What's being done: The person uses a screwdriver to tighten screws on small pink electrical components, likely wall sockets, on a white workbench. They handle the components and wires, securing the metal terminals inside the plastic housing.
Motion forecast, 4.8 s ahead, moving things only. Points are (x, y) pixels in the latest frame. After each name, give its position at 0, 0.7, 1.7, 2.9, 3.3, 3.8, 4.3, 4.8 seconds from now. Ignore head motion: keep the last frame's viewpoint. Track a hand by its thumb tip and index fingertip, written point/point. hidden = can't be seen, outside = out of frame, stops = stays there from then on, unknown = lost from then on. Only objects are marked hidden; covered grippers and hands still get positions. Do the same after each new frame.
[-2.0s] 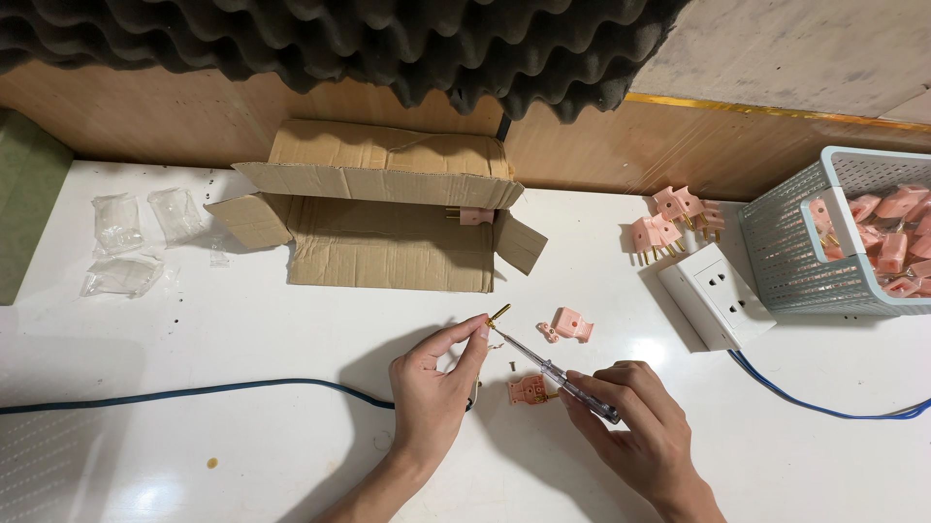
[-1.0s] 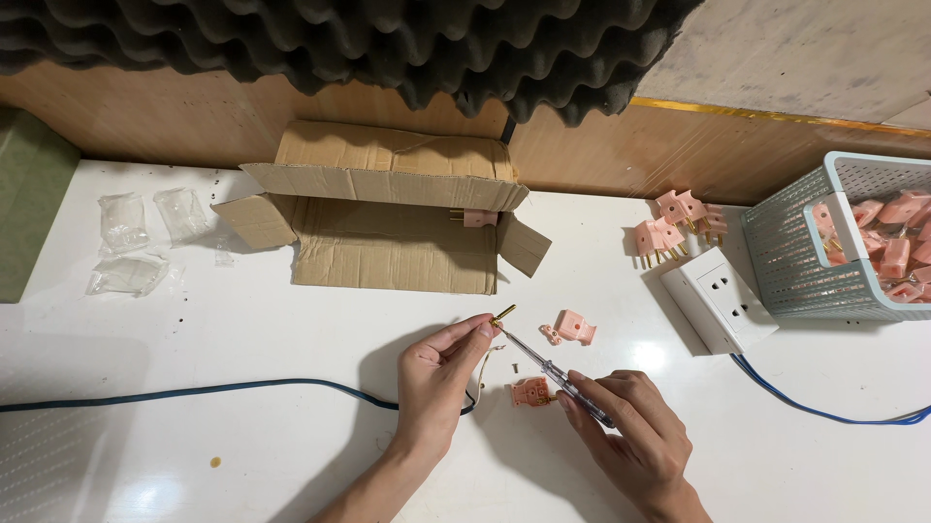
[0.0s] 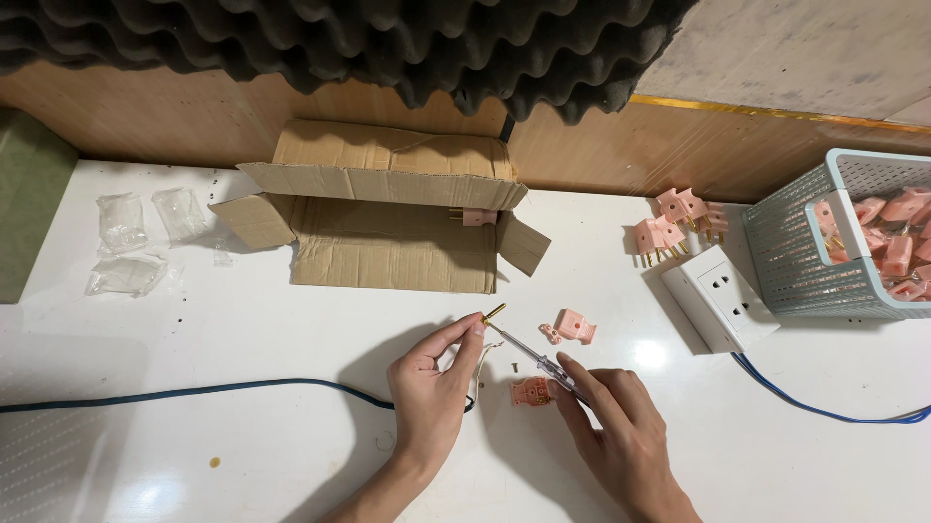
right hand: (560, 384)/(564, 360) (550, 389)/(554, 363) (552, 387)/(550, 366) (542, 397)/(559, 383) (546, 392)/(559, 379) (546, 395)/(563, 390) (545, 398)/(558, 390) (546, 397)/(567, 397)

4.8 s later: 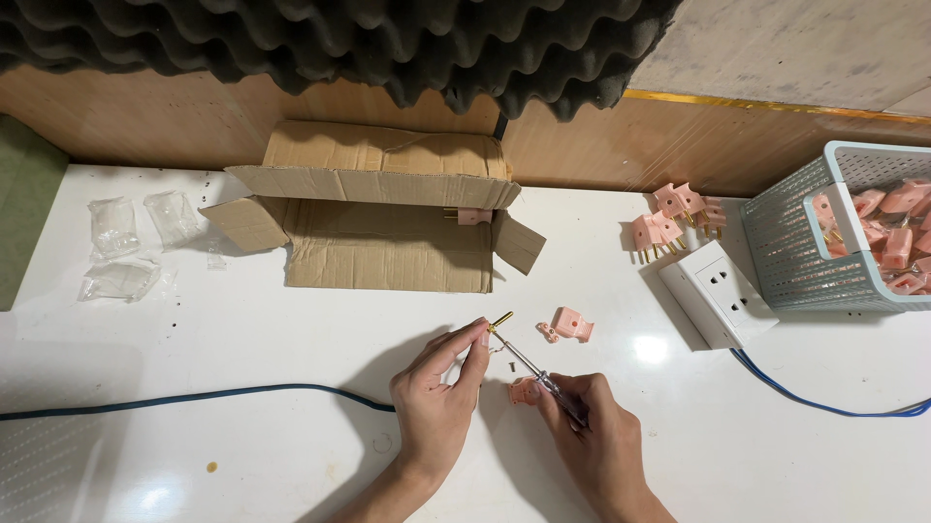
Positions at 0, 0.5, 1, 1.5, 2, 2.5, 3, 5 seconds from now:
clear-handled screwdriver: (544, 381) (543, 379) (541, 381) (544, 383) (542, 384) (544, 386) (540, 375) (620, 334)
brass plug pin: (500, 321) (500, 320) (504, 323) (505, 323) (504, 323) (506, 323) (501, 323) (532, 338)
dark blue electrical cable: (247, 389) (248, 389) (248, 389) (250, 388) (250, 388) (259, 379) (258, 373) (287, 386)
left hand: (484, 340)/(483, 325) (483, 342)/(485, 328) (485, 344)/(488, 328) (487, 344)/(488, 326) (486, 345)/(488, 331) (489, 345)/(491, 329) (483, 341)/(484, 326) (510, 354)/(507, 319)
right hand: (543, 396)/(565, 396) (537, 391)/(548, 388) (538, 392)/(542, 384) (537, 397)/(563, 394) (539, 400)/(555, 397) (539, 402)/(556, 392) (539, 391)/(539, 378) unknown

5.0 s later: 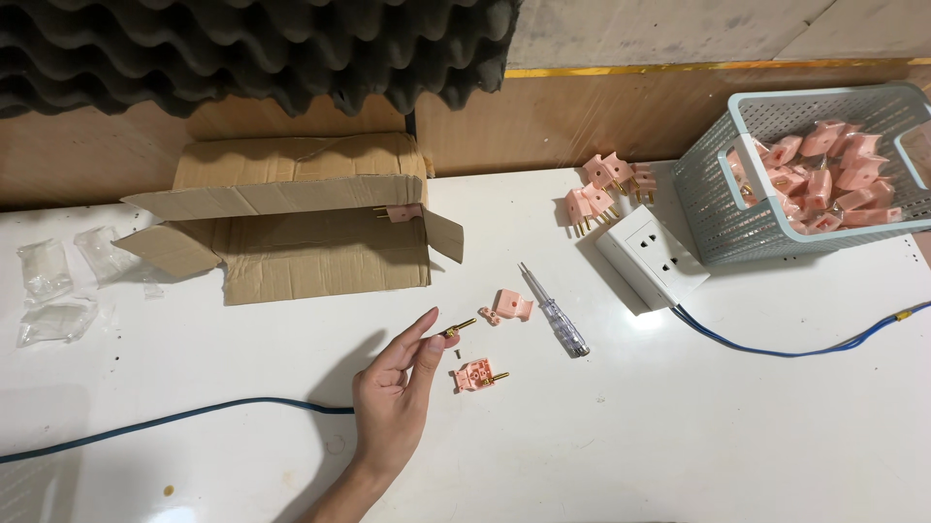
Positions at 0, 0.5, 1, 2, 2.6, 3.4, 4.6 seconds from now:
clear-handled screwdriver: (556, 312) (556, 312) (556, 312) (545, 305) (491, 369) (482, 364) (507, 356)
brass plug pin: (460, 327) (472, 345) (486, 365) (447, 326) (433, 324) stops
dark blue electrical cable: (207, 407) (201, 411) (214, 406) (176, 414) (163, 416) (163, 412) (178, 414)
left hand: (436, 345)/(435, 312) (448, 360)/(448, 323) (476, 386)/(470, 336) (431, 347)/(436, 340) (419, 344)/(428, 340) stops

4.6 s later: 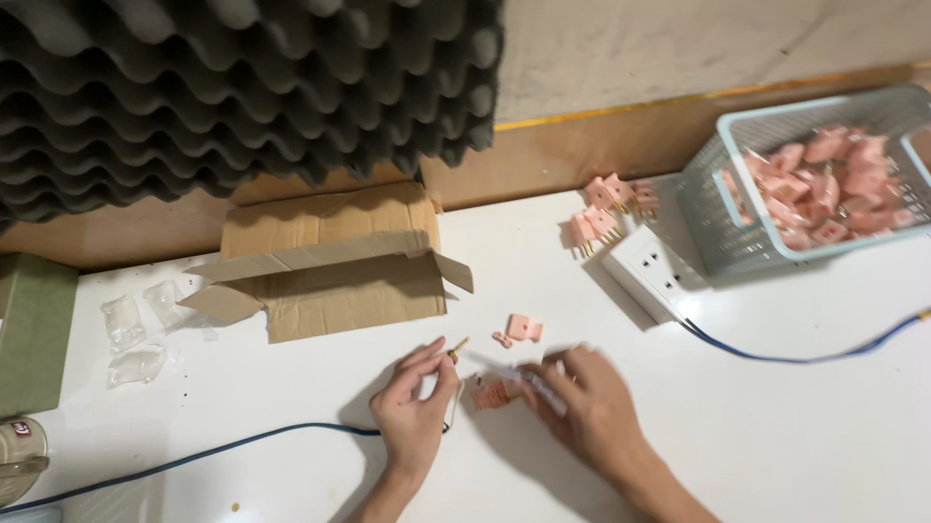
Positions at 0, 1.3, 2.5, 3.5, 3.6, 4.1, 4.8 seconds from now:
clear-handled screwdriver: (524, 379) (578, 314) stops
open pink plug housing half: (493, 394) (493, 394) (492, 397) (492, 388) (491, 389) (493, 374) (493, 374)
dark blue electrical cable: (247, 440) (238, 465) (253, 442) stops
left hand: (448, 364)/(449, 362) (445, 374)/(450, 343) (468, 386)/(480, 370) (498, 403)/(489, 374) (497, 404)/(492, 380) (495, 403)/(491, 398) (501, 409)/(495, 385)
right hand: (520, 381)/(525, 366) (504, 397)/(500, 393) (517, 404)/(503, 388) (521, 394)/(511, 384) (521, 393)/(510, 380) (514, 401)/(499, 385) (512, 399)/(508, 414)

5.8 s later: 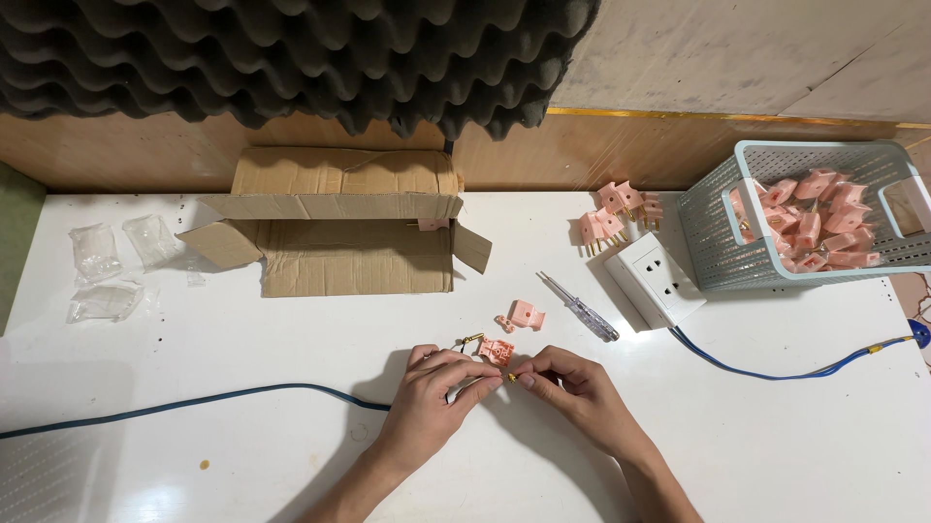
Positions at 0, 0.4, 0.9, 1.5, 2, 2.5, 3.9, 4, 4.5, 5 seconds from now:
brass plug pin: (471, 338) (472, 339) (475, 340) (475, 342) (471, 340) (473, 344) (478, 343) (480, 345) stops
left hand: (497, 383)/(495, 378) (497, 386)/(495, 380) (497, 388)/(502, 378) (497, 388)/(506, 375) (492, 378)/(506, 348) (495, 382)/(510, 352) (492, 386)/(500, 388) stops
right hand: (524, 375)/(515, 385) (522, 379)/(511, 383) (523, 385)/(506, 378) stops

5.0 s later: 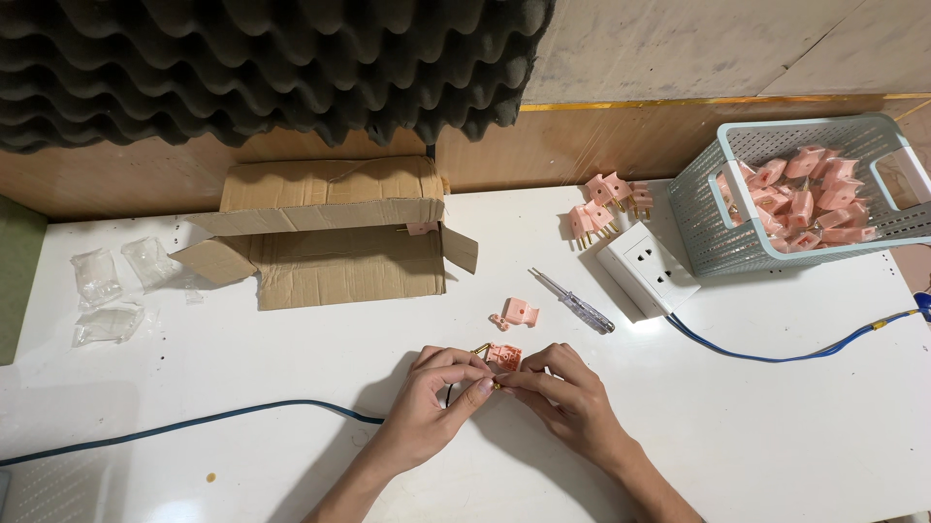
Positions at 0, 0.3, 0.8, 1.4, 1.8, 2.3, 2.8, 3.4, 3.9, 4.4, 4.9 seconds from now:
clear-handled screwdriver: (572, 301) (572, 301) (573, 313) (537, 404) (534, 403) (534, 402) (531, 404) (540, 405) (557, 399) stops
brass plug pin: (479, 349) (478, 347) (458, 339) stops
brass plug pin: (498, 384) (501, 378) (489, 355) (483, 356) (482, 355) (482, 354) (480, 358) (492, 366) stops
dark blue electrical cable: (244, 407) (243, 408) (235, 412) stops
left hand: (488, 384)/(498, 384) (484, 380)/(496, 379) (468, 363)/(478, 356) (466, 363)/(470, 357) (466, 363)/(471, 359) (466, 364)/(470, 356) (463, 364)/(466, 360) (487, 384)/(485, 368) (482, 374)/(482, 369) stops
right hand: (510, 386)/(501, 378) (511, 390)/(511, 348) (583, 328)/(583, 320) (558, 419)/(558, 416) (555, 413)/(550, 416) (554, 414)/(548, 409) (546, 417)/(547, 402) (552, 418)/(553, 401) (577, 415)/(572, 397) (578, 411)/(566, 396) (570, 413)/(565, 393)

